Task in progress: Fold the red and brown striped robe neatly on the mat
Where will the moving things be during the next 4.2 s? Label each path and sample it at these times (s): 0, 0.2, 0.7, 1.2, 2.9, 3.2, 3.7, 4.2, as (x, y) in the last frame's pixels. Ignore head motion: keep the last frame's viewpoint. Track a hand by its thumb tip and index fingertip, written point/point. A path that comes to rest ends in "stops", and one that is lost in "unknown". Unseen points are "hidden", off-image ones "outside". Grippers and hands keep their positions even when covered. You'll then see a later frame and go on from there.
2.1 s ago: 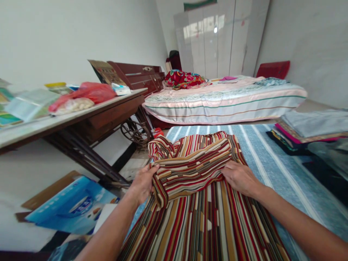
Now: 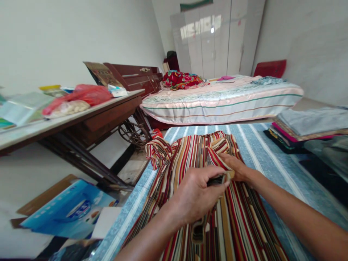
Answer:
left hand: (227, 183)/(232, 184) (236, 196)/(241, 203) (248, 209)/(240, 213) (196, 193)/(202, 184) (208, 159)/(207, 160) (214, 156)/(212, 157) (213, 156)/(212, 157) (215, 158)/(209, 152)
right hand: (218, 171)/(211, 163) (215, 159)/(211, 153) (211, 147)/(219, 154) (220, 150)/(221, 153) unknown

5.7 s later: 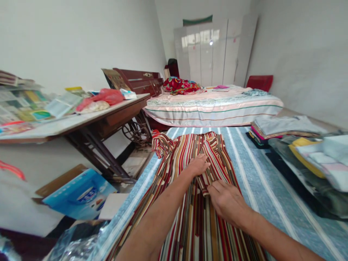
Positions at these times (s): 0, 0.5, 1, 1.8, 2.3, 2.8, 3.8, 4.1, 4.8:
red and brown striped robe: (193, 192) (192, 186) (193, 186) (195, 182) (194, 176) (194, 178) (194, 200) (193, 208) (194, 216)
left hand: (210, 164)/(209, 160) (216, 163)/(212, 156) (216, 162)/(212, 156) (217, 148)/(213, 144) (220, 145)/(216, 140) (221, 145)/(217, 141) (218, 182)/(211, 171) (218, 187)/(212, 174) (210, 223)/(207, 196)
right hand: (214, 194)/(211, 196) (211, 204)/(206, 195) (220, 191)/(212, 186) (219, 204)/(212, 202) (216, 199)/(213, 202) (215, 203)/(210, 201) (215, 210)/(214, 207) (221, 207)/(220, 209) (228, 193)/(222, 194)

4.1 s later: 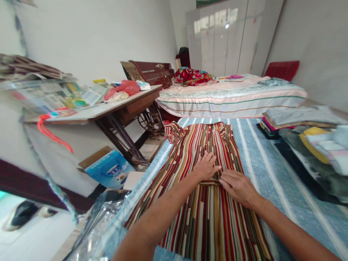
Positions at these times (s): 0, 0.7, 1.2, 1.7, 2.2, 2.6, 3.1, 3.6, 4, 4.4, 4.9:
red and brown striped robe: (198, 181) (199, 188) (198, 189) (199, 186) (199, 186) (198, 182) (196, 176) (197, 169) stops
left hand: (221, 167)/(216, 158) (212, 193)/(211, 174) (201, 162)/(204, 162) (197, 137)/(199, 131) (198, 142)/(199, 133) (201, 172)/(207, 170) (200, 154)/(200, 155) unknown
right hand: (222, 181)/(221, 183) (230, 172)/(225, 173) (222, 149)/(217, 151) (226, 133)/(219, 132) (225, 131)/(218, 131) (235, 171)/(231, 176) (211, 179)/(211, 180) (210, 147)/(208, 148) (202, 144)/(208, 146) (216, 143)/(216, 141) (211, 143)/(211, 142)

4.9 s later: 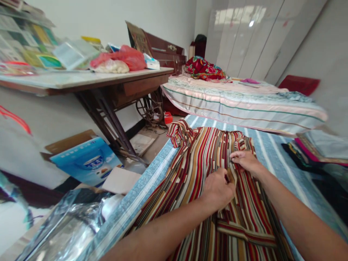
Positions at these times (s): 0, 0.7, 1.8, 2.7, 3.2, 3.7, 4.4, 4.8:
red and brown striped robe: (209, 190) (210, 186) (212, 179) (213, 185) (215, 193) (211, 209) (212, 224) (212, 224)
left hand: (232, 186)/(230, 180) (222, 169)/(221, 165) (240, 169)/(232, 157) (249, 165)/(240, 154) (260, 190)/(245, 171) (258, 202)/(243, 180) (254, 214)/(236, 187) (252, 213)/(235, 186)
right hand: (230, 159)/(229, 157) (246, 165)/(243, 166) (244, 166)/(243, 164) (260, 161)/(253, 158) (260, 164)/(254, 160) (273, 175)/(264, 171) outside/(251, 224) outside/(251, 224)

